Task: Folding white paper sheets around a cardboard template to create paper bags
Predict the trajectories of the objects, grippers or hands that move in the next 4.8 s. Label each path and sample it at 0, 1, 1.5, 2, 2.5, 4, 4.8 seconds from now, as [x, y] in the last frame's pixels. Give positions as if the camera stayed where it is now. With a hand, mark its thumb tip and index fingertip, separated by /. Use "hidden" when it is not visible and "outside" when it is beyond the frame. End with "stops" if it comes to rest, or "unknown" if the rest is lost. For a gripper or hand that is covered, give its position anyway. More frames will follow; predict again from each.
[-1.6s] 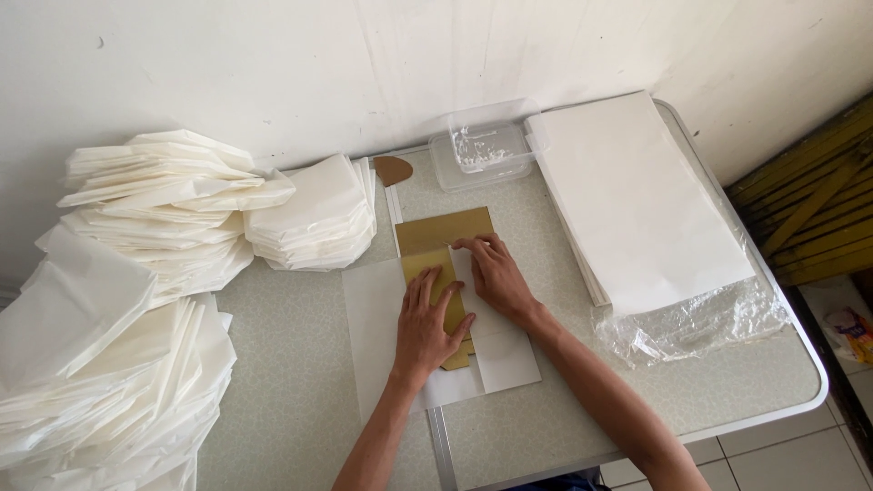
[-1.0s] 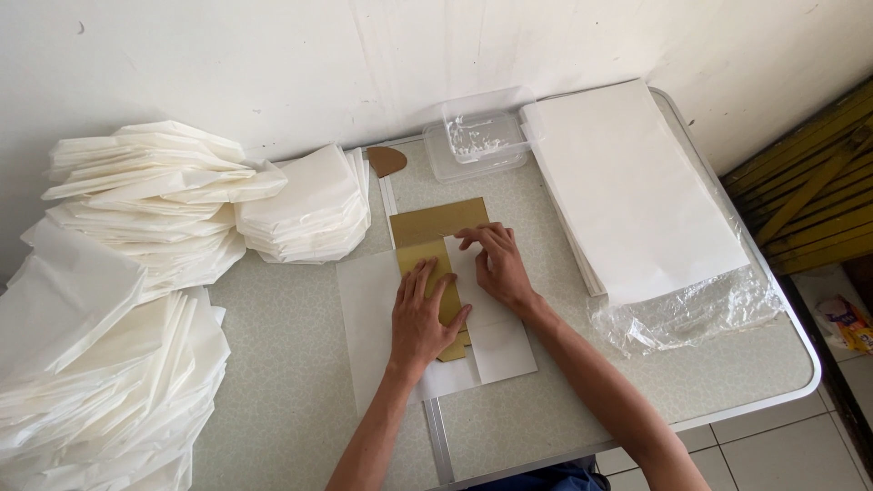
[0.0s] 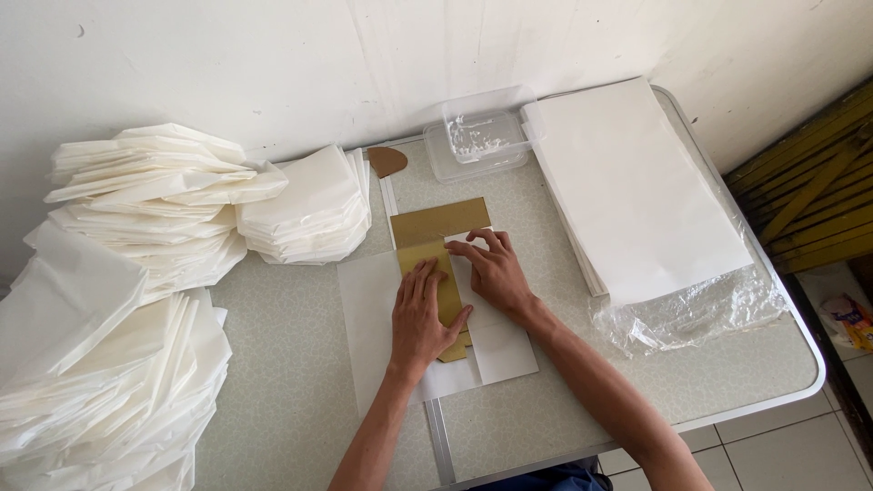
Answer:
white paper sheet: [435, 322] [436, 322] [436, 320] [437, 320] [437, 318] [431, 305] [431, 303]
right hand: [478, 254]/[447, 251] [479, 266]/[456, 280] [476, 260]/[463, 273] [490, 247]/[459, 245] [482, 258]/[457, 273] [485, 278]/[450, 281] [490, 276]/[453, 272]

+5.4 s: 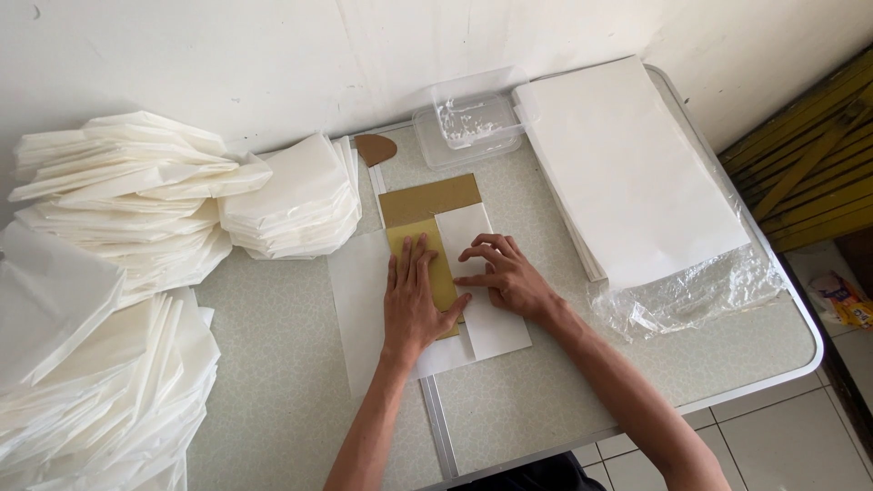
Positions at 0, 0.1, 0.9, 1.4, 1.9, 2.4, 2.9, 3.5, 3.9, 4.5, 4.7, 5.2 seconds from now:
right hand: [488, 264]/[455, 284] [489, 264]/[454, 284] [459, 145]/[465, 136] [463, 143]/[460, 122] [470, 270]/[452, 266] [478, 261]/[458, 263] [479, 276]/[451, 286] [482, 271]/[457, 287] [483, 269]/[457, 278] [490, 265]/[458, 266] [482, 263]/[453, 255] [478, 265]/[453, 269]

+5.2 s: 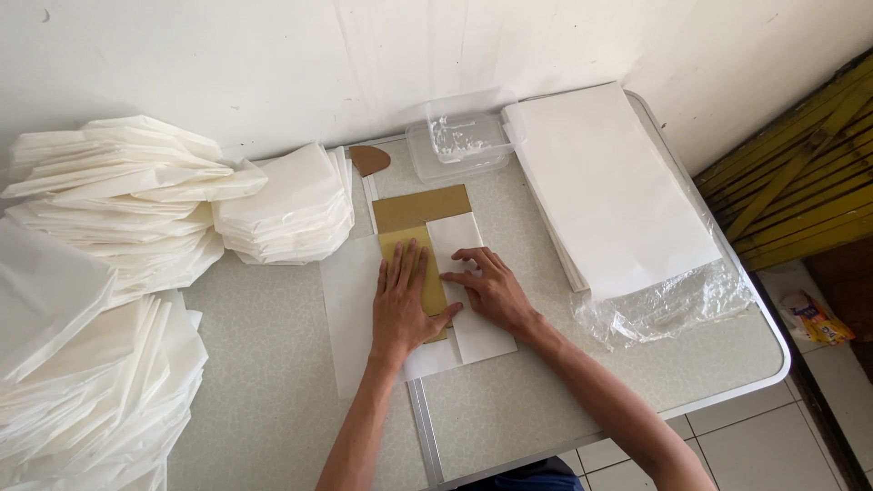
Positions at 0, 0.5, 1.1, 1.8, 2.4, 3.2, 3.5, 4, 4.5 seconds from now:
left hand: [465, 307]/[428, 250] [465, 309]/[428, 251] [464, 309]/[430, 253] [460, 312]/[429, 254] [467, 321]/[429, 254] [468, 331]/[434, 256] [469, 330]/[432, 265] [468, 319]/[432, 257] [468, 312]/[432, 256]
right hand: [467, 274]/[442, 277] [480, 274]/[437, 248] [456, 189]/[436, 159] [458, 163]/[455, 151] [464, 284]/[445, 284] [472, 282]/[448, 298] [471, 287]/[451, 314] [483, 290]/[450, 309] [478, 202]/[455, 175]

